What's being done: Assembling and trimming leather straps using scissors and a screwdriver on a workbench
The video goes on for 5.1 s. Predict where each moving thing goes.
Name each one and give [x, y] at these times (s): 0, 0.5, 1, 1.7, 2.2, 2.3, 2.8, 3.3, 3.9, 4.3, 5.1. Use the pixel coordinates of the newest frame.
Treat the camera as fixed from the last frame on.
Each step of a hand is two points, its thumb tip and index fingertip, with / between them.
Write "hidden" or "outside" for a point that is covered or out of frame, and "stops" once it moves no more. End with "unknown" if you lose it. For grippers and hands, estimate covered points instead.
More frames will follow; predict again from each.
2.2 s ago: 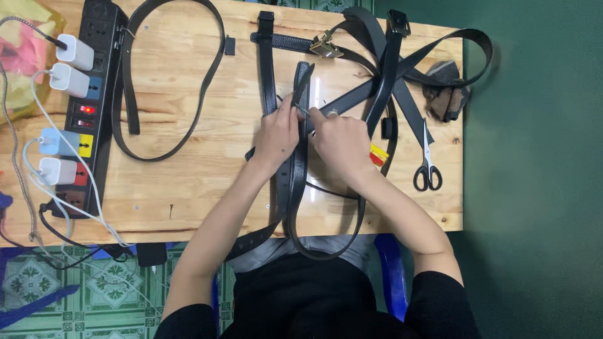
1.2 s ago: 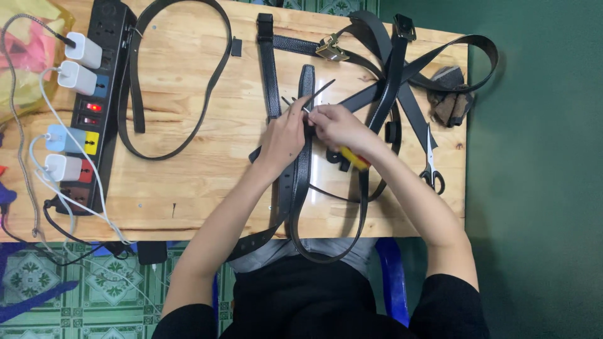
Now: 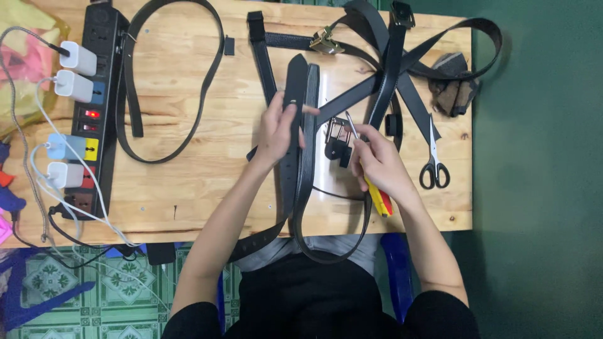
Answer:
black leather strap with holes and pointed tip: [287, 174] [296, 172] [296, 173] [260, 178] [273, 179] [281, 175] [283, 166] [297, 179] [288, 172] [287, 169] [284, 186]
yellow and red screwdriver: [370, 181] [365, 116] [375, 138] [354, 118] stops
black-handled scissors: [433, 156] [433, 156] [433, 156] [433, 156] [433, 156] [433, 156] [435, 150] [360, 117] [350, 109] [373, 100] [342, 116]
left hand: [293, 104]/[301, 92] [296, 114]/[301, 116] [306, 114]/[315, 117] [334, 116]/[337, 137] [348, 126]/[354, 135] [342, 116]/[346, 120] [319, 107]/[323, 104] [347, 151]/[334, 124] [330, 124]/[317, 111] [299, 99]/[307, 93] [315, 112]/[321, 113]
right hand: [358, 142]/[344, 128] [363, 116]/[358, 101] [344, 116]/[343, 101] [369, 105]/[356, 102] [397, 122]/[388, 114] [426, 122]/[415, 107] [433, 149]/[441, 150] [362, 111]/[371, 109] [353, 126]/[367, 97] [377, 108]/[377, 104] [351, 132]/[349, 131]

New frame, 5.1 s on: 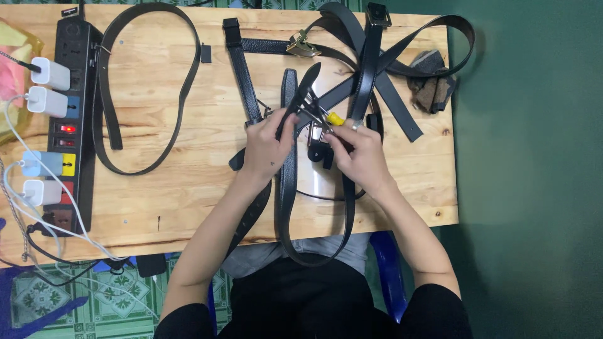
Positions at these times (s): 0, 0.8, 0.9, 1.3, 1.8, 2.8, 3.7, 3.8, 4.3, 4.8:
black leather strap with holes and pointed tip: [265, 191] [262, 197] [263, 197] [261, 199] [259, 203] [261, 198] [260, 191] stops
black-handled scissors: [320, 119] [319, 121] [320, 122] [322, 124] [327, 131] [324, 133] [330, 130] [330, 129] [318, 126] [315, 123]
left hand: [291, 116]/[298, 117] [297, 120]/[299, 122] [298, 122]/[300, 123] [295, 119]/[298, 121] [297, 121]/[299, 116] [298, 123]/[298, 122] [303, 126]/[303, 140] [299, 126]/[298, 144] [294, 138]/[292, 156] [292, 124]/[293, 136]
right hand: [328, 134]/[327, 133] [324, 136]/[322, 134] [324, 135]/[323, 132] [325, 136]/[323, 134] [327, 140]/[324, 146] [320, 142]/[320, 140] [341, 122]/[346, 126] [337, 119]/[344, 122] [325, 126]/[328, 127] [332, 117]/[335, 119]

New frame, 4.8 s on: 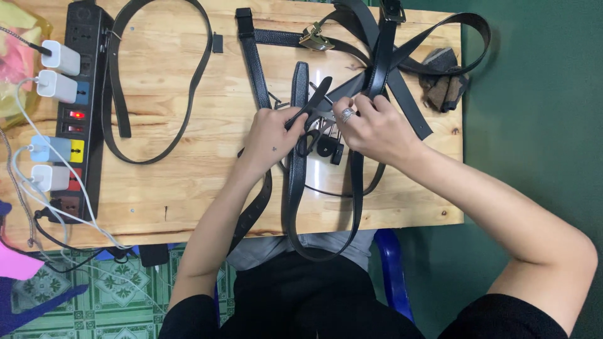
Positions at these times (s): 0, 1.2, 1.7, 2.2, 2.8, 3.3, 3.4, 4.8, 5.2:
black leather strap with holes and pointed tip: [267, 185] [270, 167] [267, 169] [265, 170] [263, 169] [260, 170] [260, 171] [263, 170] [270, 169]
black-handled scissors: [330, 117] [364, 103] [362, 105] [365, 102] stops
left hand: [305, 117]/[305, 130] [293, 97]/[298, 89] [289, 93]/[292, 93] [280, 94]/[286, 94] [281, 97]/[286, 96] [282, 97]/[284, 102] [280, 96]/[283, 101] [277, 97]/[280, 99] [273, 89]/[282, 92]
right hand: [347, 111]/[349, 114] [357, 111]/[356, 117] stops

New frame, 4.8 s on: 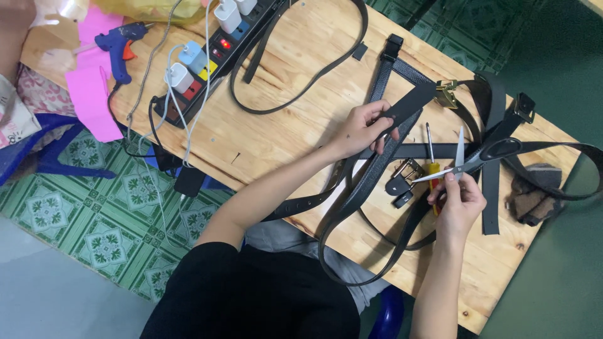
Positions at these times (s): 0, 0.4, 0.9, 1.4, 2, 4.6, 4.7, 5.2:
black-handled scissors: [459, 169] [459, 170] [459, 169] [460, 168] [503, 181] [505, 199] [499, 197] [481, 193]
small thin metal tool: hidden hidden hidden hidden hidden hidden [179, 119] [373, 138]
left hand: [392, 121]/[394, 124] [391, 113]/[396, 120] [397, 121]/[397, 121] [400, 121]/[396, 126] [389, 120]/[388, 105] [94, 58]/[84, 43] [191, 99]/[195, 100] [386, 133]/[393, 132]
right hand: [448, 174]/[446, 171] [448, 176]/[447, 173] [448, 173]/[447, 169] [450, 172]/[447, 171] [492, 181]/[486, 179] [502, 203]/[521, 190] [497, 201]/[512, 188] [482, 199]/[491, 183]

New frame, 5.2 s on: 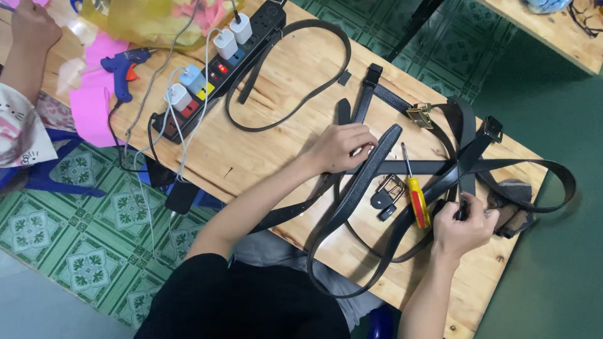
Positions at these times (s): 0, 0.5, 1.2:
black-handled scissors: [459, 202] [459, 201] [469, 188]
small thin metal tool: [358, 151] [341, 136] hidden
left hand: [369, 146]/[376, 145] [355, 131]/[354, 135] [360, 124]/[357, 133]

